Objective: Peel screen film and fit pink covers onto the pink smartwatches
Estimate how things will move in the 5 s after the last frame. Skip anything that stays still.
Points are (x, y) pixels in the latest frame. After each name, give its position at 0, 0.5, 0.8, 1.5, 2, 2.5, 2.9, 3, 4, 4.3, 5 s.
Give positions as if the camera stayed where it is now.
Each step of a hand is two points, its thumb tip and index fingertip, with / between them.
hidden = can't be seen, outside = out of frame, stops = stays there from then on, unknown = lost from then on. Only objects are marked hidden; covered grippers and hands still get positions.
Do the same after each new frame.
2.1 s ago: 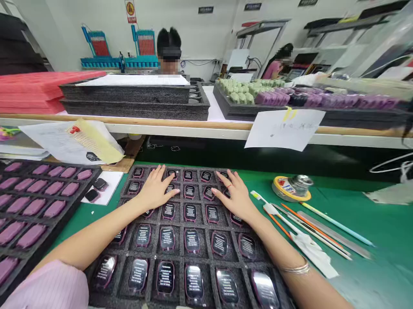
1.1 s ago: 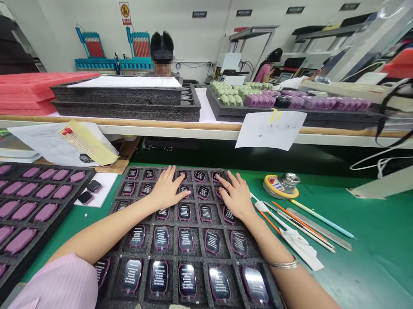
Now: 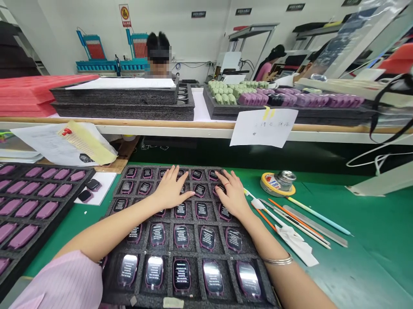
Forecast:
left hand: (195, 192)/(187, 171) (185, 215)/(181, 189) (185, 214)/(181, 188) (182, 211)/(179, 187) (151, 205)/(148, 186) (118, 211)/(112, 193) (135, 215)/(132, 194) (139, 215)/(137, 193) (147, 208)/(148, 188) (144, 198)/(139, 179) (138, 187)/(132, 174)
right hand: (216, 185)/(214, 172) (206, 202)/(197, 191) (222, 200)/(216, 186) (226, 202)/(218, 190) (225, 202)/(220, 188) (201, 201)/(201, 184) (161, 206)/(161, 190) (161, 205)/(162, 189) (161, 192)/(165, 174) (151, 192)/(151, 177) (143, 192)/(149, 174)

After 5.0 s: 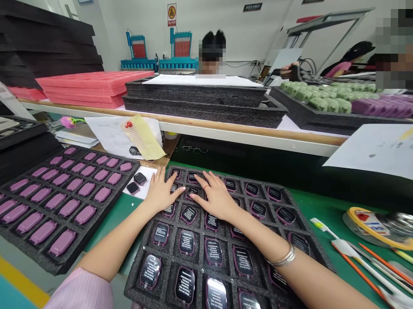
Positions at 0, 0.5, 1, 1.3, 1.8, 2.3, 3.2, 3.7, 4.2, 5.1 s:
black foam tray of smartwatches: (219, 242) (219, 242) (219, 242) (219, 242) (219, 242) (219, 242) (219, 242) (228, 252) (226, 251) (224, 246)
left hand: (183, 188)/(176, 172) (179, 189)/(170, 173) (168, 188)/(169, 173) (167, 186)/(168, 172) (167, 186)/(166, 173) (169, 208)/(169, 180) (190, 230)/(195, 209) (216, 256)/(218, 221) (210, 255)/(214, 220) (217, 297)/(224, 243)
right hand: (190, 195)/(195, 175) (194, 210)/(195, 192) (193, 212)/(193, 192) (198, 216)/(198, 194) (194, 227)/(190, 203) (193, 237)/(186, 214) (243, 248)/(233, 225) (258, 256)/(250, 226) (284, 269)/(275, 236) (324, 282)/(319, 247)

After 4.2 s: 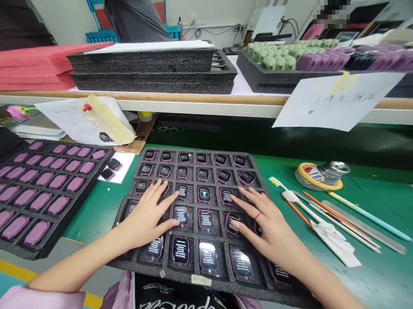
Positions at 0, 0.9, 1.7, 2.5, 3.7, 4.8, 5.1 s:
black foam tray of smartwatches: (199, 216) (198, 213) (195, 194) (196, 194) (197, 187) (194, 191) (194, 191)
left hand: (176, 220)/(180, 192) (180, 250)/(186, 209) (194, 248)/(199, 214) (204, 241)/(207, 210) (194, 236)/(205, 225) (154, 233)/(160, 224) (153, 233)/(158, 217)
right hand: (235, 220)/(230, 196) (262, 224)/(262, 198) (242, 228)/(243, 206) (261, 231)/(264, 208) (265, 252)/(267, 229) (189, 246)/(185, 223) (190, 241)/(190, 212)

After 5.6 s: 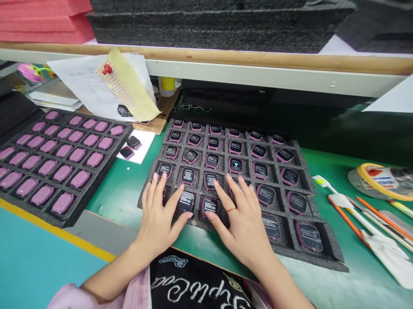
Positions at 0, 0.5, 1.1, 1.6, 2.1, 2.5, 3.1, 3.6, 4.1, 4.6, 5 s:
orange stick tool: (348, 223) (348, 223) (348, 223) (348, 223) (348, 223) (348, 223) (348, 223) (343, 208) (344, 199) (322, 148) (320, 140)
pink smartwatch: (278, 139) (278, 139) (278, 139) (278, 139) (278, 139) (278, 139) (278, 139) (278, 139) (278, 139) (275, 143) (273, 146)
left hand: (185, 209)/(184, 187) (185, 198)/(176, 172) (159, 207)/(155, 186) (160, 212)/(151, 188) (167, 217)/(176, 206) (183, 226)/(194, 219) (206, 232)/(211, 226) unknown
right hand: (208, 208)/(214, 183) (218, 216)/(221, 192) (218, 217)/(218, 196) (186, 205)/(191, 179) (205, 204)/(212, 177) (184, 197)/(188, 174) unknown

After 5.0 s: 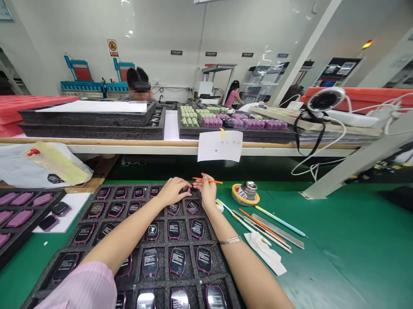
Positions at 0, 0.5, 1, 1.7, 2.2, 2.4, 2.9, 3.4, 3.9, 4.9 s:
orange stick tool: (208, 180) (206, 180) (205, 180) (194, 179) (191, 182) (190, 182) (197, 181) (200, 194) (192, 196) (220, 195)
left hand: (191, 195)/(192, 188) (192, 197)/(190, 185) (193, 196)/(189, 185) (177, 196)/(176, 193) (178, 199)/(174, 185) (178, 199)/(173, 185) (183, 213)/(178, 208) (177, 220)/(177, 208) (178, 220)/(177, 199) (200, 221)/(200, 214)
right hand: (199, 173)/(198, 173) (193, 177)/(194, 176) (192, 179)/(192, 179) (180, 177)/(180, 176) (179, 181)/(179, 180) (178, 182)/(178, 181) (183, 180)/(182, 179) (186, 190)/(185, 193) (179, 195)/(179, 199) (213, 188)/(208, 190)

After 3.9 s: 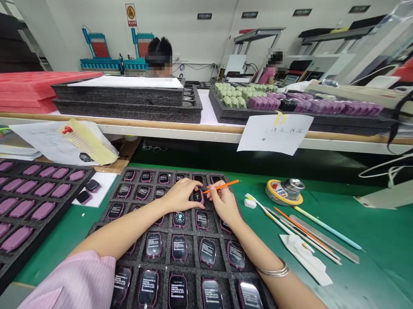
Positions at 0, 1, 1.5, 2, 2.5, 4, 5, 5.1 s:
orange stick tool: (221, 186) (255, 189) (250, 188) (244, 189) (245, 191) (200, 171) (207, 180) (206, 185)
left hand: (205, 210)/(203, 188) (230, 214)/(229, 207) (225, 208)/(224, 200) (226, 212)/(223, 192) (224, 211)/(221, 192) (182, 188)/(181, 174) (193, 210)/(190, 204) (187, 211)/(187, 202)
right hand: (207, 184)/(206, 188) (247, 180)/(240, 182) (235, 182)/(230, 185) (228, 184)/(225, 190) (226, 188)/(233, 192) (187, 170)/(186, 170) (186, 180)/(193, 179) (189, 181)/(193, 184)

